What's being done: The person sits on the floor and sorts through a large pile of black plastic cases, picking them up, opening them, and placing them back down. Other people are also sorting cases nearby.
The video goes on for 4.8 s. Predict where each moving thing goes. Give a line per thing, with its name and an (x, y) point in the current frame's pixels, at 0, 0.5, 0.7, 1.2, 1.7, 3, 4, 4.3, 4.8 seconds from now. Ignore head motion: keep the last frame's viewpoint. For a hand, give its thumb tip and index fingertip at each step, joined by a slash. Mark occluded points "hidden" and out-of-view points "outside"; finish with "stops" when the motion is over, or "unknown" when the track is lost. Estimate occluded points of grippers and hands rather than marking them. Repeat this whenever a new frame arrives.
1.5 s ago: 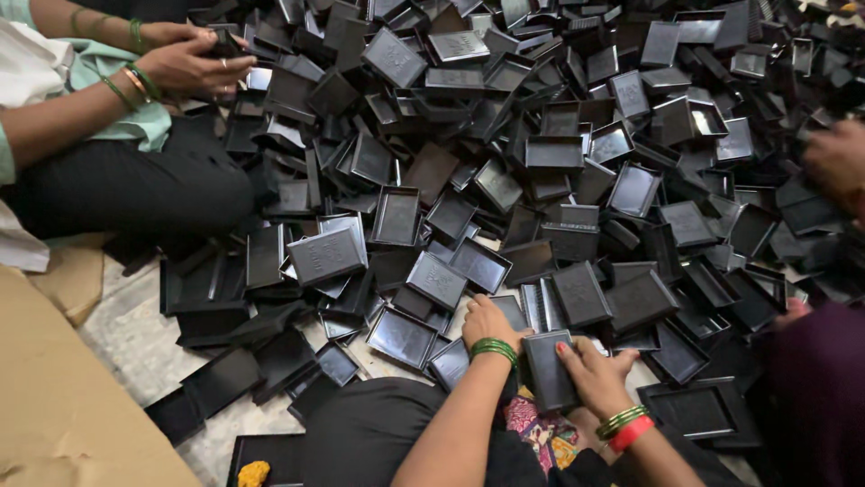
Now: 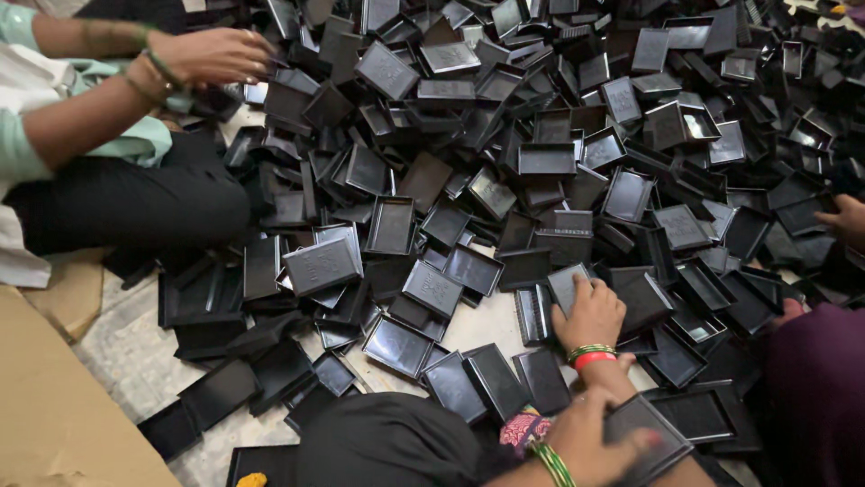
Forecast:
black plastic case half: (646, 438) (514, 323) (509, 314) (513, 324) (485, 363) (479, 356) hidden hidden hidden
embossed black case lid: (572, 289) (553, 312) (524, 316) (520, 324) (488, 363) (482, 356) hidden hidden hidden
glossy black case tray: (397, 346) (397, 346) (397, 346) (397, 346) (389, 337) (497, 402) (512, 398) stops
embossed black case lid: (432, 289) (432, 289) (432, 289) (432, 289) (432, 289) (432, 289) (435, 290) (491, 270) (501, 286)
black plastic case half: hidden hidden hidden hidden hidden hidden (559, 297) (559, 266) (526, 292)
left hand: (642, 446)/(610, 393) (534, 306)/(536, 302) (515, 309)/(523, 306) (493, 291)/(490, 301) (453, 336)/(419, 336) (508, 367)/(500, 366) (509, 297)/(506, 287) (464, 265)/(468, 245) (501, 271)/(506, 264)
right hand: (549, 302)/(576, 266) (567, 319)/(551, 284) (528, 334)/(524, 292) (527, 329)/(510, 326) (484, 363)/(486, 348) (487, 344)/(472, 358) (573, 312)/(581, 288) (545, 272)/(571, 255) (533, 276)/(510, 264)

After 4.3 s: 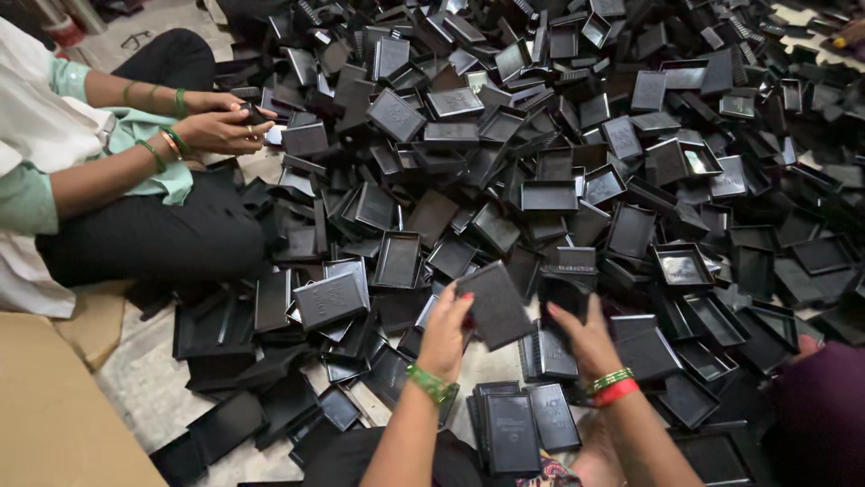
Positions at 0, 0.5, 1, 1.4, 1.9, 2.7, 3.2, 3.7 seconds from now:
embossed black case lid: (495, 304) (505, 320) (510, 330) (530, 365) (521, 429) stops
black plastic case half: (564, 300) (530, 327) (518, 330) (534, 365) (521, 431) stops
ribbed black case lid: (388, 376) (388, 376) (388, 376) (388, 376) (388, 376) (424, 340) (403, 318) (409, 310)
black plastic case half: hidden hidden hidden hidden hidden (533, 282) (587, 267) (527, 274)
left hand: (471, 296)/(475, 276) (507, 304)/(513, 296) (507, 309)/(521, 301) (523, 353)/(517, 354) (437, 378)/(435, 373) (440, 332)/(431, 332) (378, 300)/(396, 293) (417, 283)/(448, 286)
right hand: (552, 304)/(579, 287) (540, 308)/(517, 296) (527, 324)/(529, 288) (548, 327)/(548, 342) (536, 360)/(546, 355) (507, 283)/(522, 269) (562, 282)/(571, 263) (514, 278)/(525, 267)

